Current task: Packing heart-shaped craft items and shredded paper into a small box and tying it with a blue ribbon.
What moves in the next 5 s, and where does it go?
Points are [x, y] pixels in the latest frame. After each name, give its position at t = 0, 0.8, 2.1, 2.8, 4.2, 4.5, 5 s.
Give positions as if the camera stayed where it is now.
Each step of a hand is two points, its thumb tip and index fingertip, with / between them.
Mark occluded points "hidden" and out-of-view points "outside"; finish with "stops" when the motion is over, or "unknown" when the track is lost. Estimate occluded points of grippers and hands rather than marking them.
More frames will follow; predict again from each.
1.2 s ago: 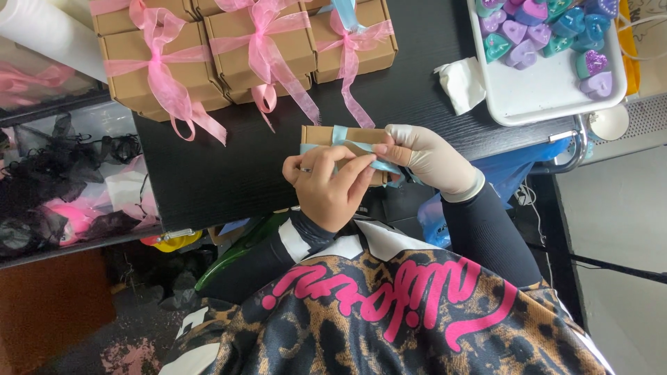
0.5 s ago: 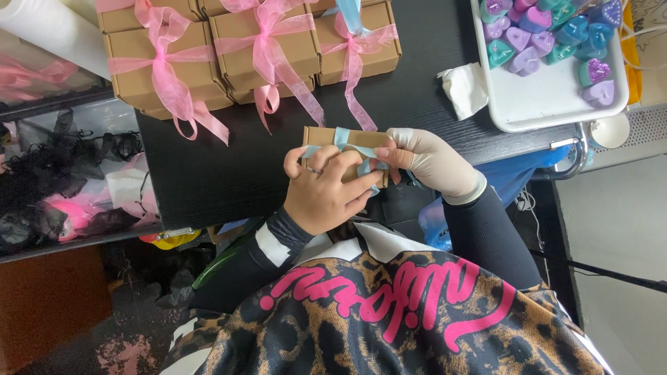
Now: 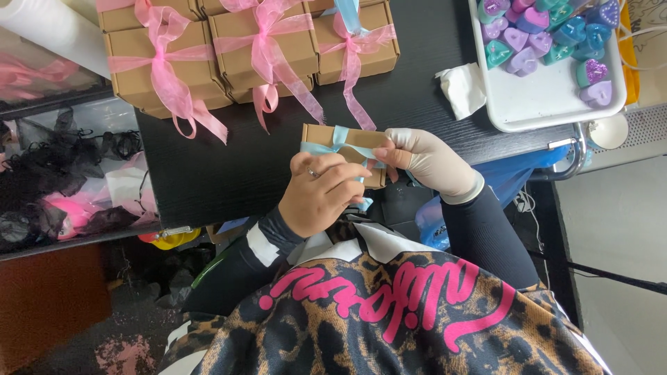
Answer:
small brown cardboard box: [345, 155] [338, 160] [343, 166] [348, 165] [356, 173] [356, 171] [355, 159]
light blue satin ribbon: [344, 148] [323, 159] [328, 159] [334, 160] [353, 163] [354, 159] [354, 152]
left hand: [361, 192]/[361, 189] [262, 159]/[254, 137] [258, 119]/[245, 106] [348, 175]/[331, 162] [352, 171]/[350, 134] [352, 170]/[353, 136] [345, 156]/[344, 130]
right hand: [379, 152]/[382, 163] [374, 152]/[383, 164] [378, 154]/[387, 166] [381, 157]/[384, 170] [357, 197]/[371, 183] [353, 197]/[362, 177] [389, 219]/[397, 209]

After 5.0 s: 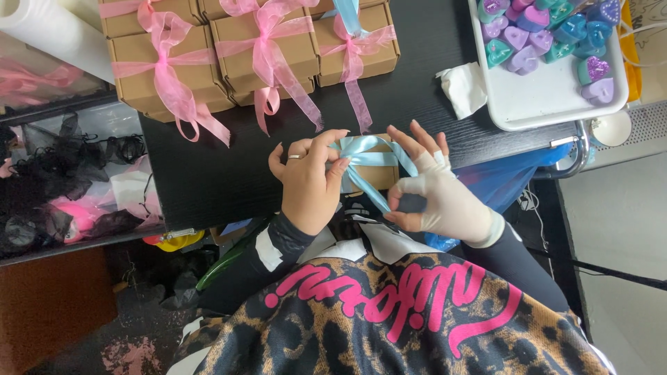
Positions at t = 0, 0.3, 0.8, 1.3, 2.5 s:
small brown cardboard box: [357, 164] [350, 154] [356, 176] [343, 179] [344, 181]
light blue satin ribbon: [356, 156] [360, 157] [363, 178] [348, 176] [344, 175]
left hand: [347, 160]/[346, 135] [338, 149]/[350, 134] [362, 155]/[390, 136] [367, 193]/[384, 140] [305, 177]/[293, 187]
right hand: [392, 222]/[400, 212] [465, 241]/[469, 228] [395, 198]/[403, 172] [370, 185]/[375, 184] [375, 180]/[359, 172]

